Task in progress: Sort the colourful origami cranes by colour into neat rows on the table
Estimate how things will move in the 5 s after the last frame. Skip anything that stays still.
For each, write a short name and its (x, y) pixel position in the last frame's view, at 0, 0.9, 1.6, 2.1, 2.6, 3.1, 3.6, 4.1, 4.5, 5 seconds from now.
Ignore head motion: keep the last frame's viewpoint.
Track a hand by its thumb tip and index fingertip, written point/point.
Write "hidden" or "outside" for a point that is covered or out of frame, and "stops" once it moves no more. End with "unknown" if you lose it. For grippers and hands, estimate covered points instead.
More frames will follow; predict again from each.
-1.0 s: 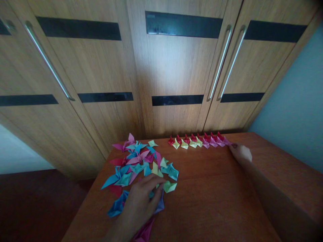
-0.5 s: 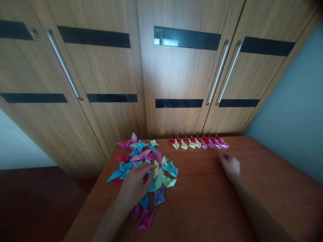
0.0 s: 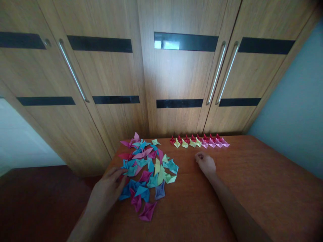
magenta origami crane: (145, 177) (145, 177) (145, 177) (145, 177) (145, 177) (145, 177) (145, 177) (145, 177) (149, 174) (153, 171)
magenta origami crane: (136, 201) (136, 201) (136, 196) (135, 195) (135, 194) stops
lavender origami crane: (160, 192) (160, 192) (160, 192) (160, 192) (160, 192) (163, 191) (166, 191) (168, 191) (165, 193) (165, 193)
left hand: (127, 176)/(128, 173) (134, 186)/(136, 181) (140, 195)/(143, 185) (140, 196)/(144, 186) (149, 186)/(154, 182) (164, 193)/(167, 186) (164, 187)/(167, 190) (168, 188)/(170, 188) (157, 173)/(159, 173) (147, 168)/(147, 172)

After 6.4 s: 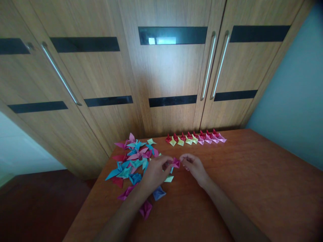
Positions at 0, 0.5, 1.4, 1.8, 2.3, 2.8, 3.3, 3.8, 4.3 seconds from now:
magenta origami crane: (176, 163) (180, 165) (171, 150) stops
left hand: (171, 165)/(175, 164) (178, 174)/(183, 175) (168, 150)/(168, 151) (170, 149)/(168, 150) (170, 149)/(170, 152) (169, 150)/(170, 148) (160, 164)/(162, 162) (144, 208)/(147, 200) (140, 215)/(148, 213)
right hand: (181, 159)/(180, 161) (181, 161)/(182, 165) (181, 164)/(178, 162) (174, 173)/(168, 168) (177, 171)/(170, 167) stops

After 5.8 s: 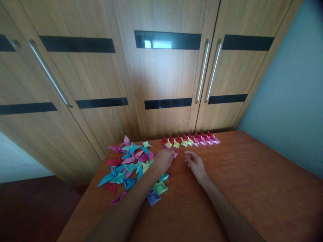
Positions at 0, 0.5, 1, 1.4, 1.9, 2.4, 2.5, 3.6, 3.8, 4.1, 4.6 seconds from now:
magenta origami crane: (119, 199) (119, 199) (119, 199) (119, 199) (120, 202) (119, 186) (126, 184) (183, 157) (184, 149) stops
left hand: (173, 156)/(175, 157) (174, 151)/(176, 152) (168, 155)/(170, 154) (129, 180)/(134, 177) (112, 207)/(117, 201) (109, 195)/(111, 190) (116, 192)/(118, 187) (182, 161)/(184, 162) (184, 154)/(185, 155) (184, 150)/(185, 152) (184, 156)/(185, 154)
right hand: (186, 156)/(185, 153) (185, 158)/(183, 154) (184, 158)/(182, 156) (184, 159)/(182, 157) (184, 160)/(182, 158) (181, 161)/(180, 159) (180, 161)/(178, 160) (190, 155)/(188, 154) (191, 155)/(189, 155) (191, 157)/(188, 157) (190, 158)/(187, 158)

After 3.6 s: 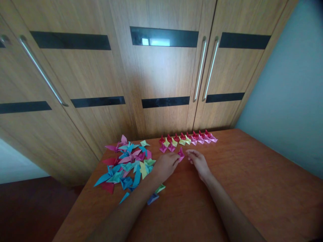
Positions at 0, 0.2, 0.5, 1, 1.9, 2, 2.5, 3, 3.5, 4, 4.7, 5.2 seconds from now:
magenta origami crane: (181, 155) (181, 148) (181, 147) (180, 146) (179, 148) stops
bright pink origami crane: (142, 156) (142, 156) (142, 156) (142, 156) (143, 156) (149, 154) (166, 166) (169, 165) (170, 167) (178, 165) (189, 150) (187, 148)
left hand: (180, 160)/(181, 161) (182, 152)/(183, 154) (181, 149)/(182, 150) (182, 155)/(182, 153) (139, 155)/(140, 154) (142, 155)/(145, 153) (162, 166)/(163, 162) (166, 166)/(167, 164) (166, 168)/(169, 169) (174, 170)/(176, 168) (189, 153)/(191, 155) (190, 147)/(189, 148)
right hand: (188, 153)/(186, 153) (189, 154)/(187, 153) (189, 155)/(186, 155) (187, 156)/(185, 157) (176, 163)/(175, 166) (175, 162)/(174, 162) (172, 166)/(170, 163) (173, 167)/(170, 164) (173, 167)/(170, 166) (181, 159)/(176, 159) (199, 149)/(197, 148) (196, 149)/(194, 149)

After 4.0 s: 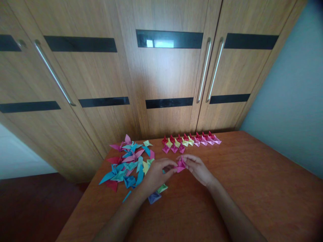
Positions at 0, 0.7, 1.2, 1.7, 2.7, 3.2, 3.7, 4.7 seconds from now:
bright pink origami crane: (181, 165) (192, 150) (190, 149) stops
left hand: (177, 170)/(179, 168) (192, 154)/(194, 156) (193, 148)/(192, 149) (180, 149)/(181, 149) (125, 176)/(128, 173) (125, 176)/(128, 174) (126, 177)/(130, 175) (125, 209)/(132, 193)
right hand: (184, 159)/(179, 160) (202, 150)/(200, 150) (199, 150)/(197, 150) (197, 152)/(195, 152) (183, 153)/(186, 154) (189, 154)/(193, 158) (189, 152)/(193, 155) (183, 165)/(185, 169)

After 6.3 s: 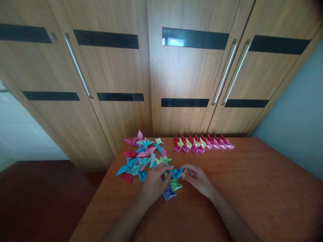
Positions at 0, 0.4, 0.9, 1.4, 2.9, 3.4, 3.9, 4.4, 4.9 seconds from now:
blue origami crane: (177, 173) (177, 173) (206, 155) (207, 154) (211, 153) (193, 164) (180, 167) (179, 166) (178, 165)
left hand: (171, 174)/(174, 171) (168, 176)/(173, 173) (168, 179)/(172, 179) (168, 179)/(172, 180) (166, 176)/(171, 176) (159, 169)/(162, 168) (168, 182)/(172, 178) (169, 184)/(172, 183) (169, 183)/(171, 184)
right hand: (182, 174)/(181, 175) (184, 171)/(185, 175) (210, 159)/(210, 159) (209, 157)/(212, 160) (211, 156)/(214, 155) (196, 169)/(197, 171) (188, 173)/(184, 172) (186, 172)/(183, 170) (183, 170)/(181, 171)

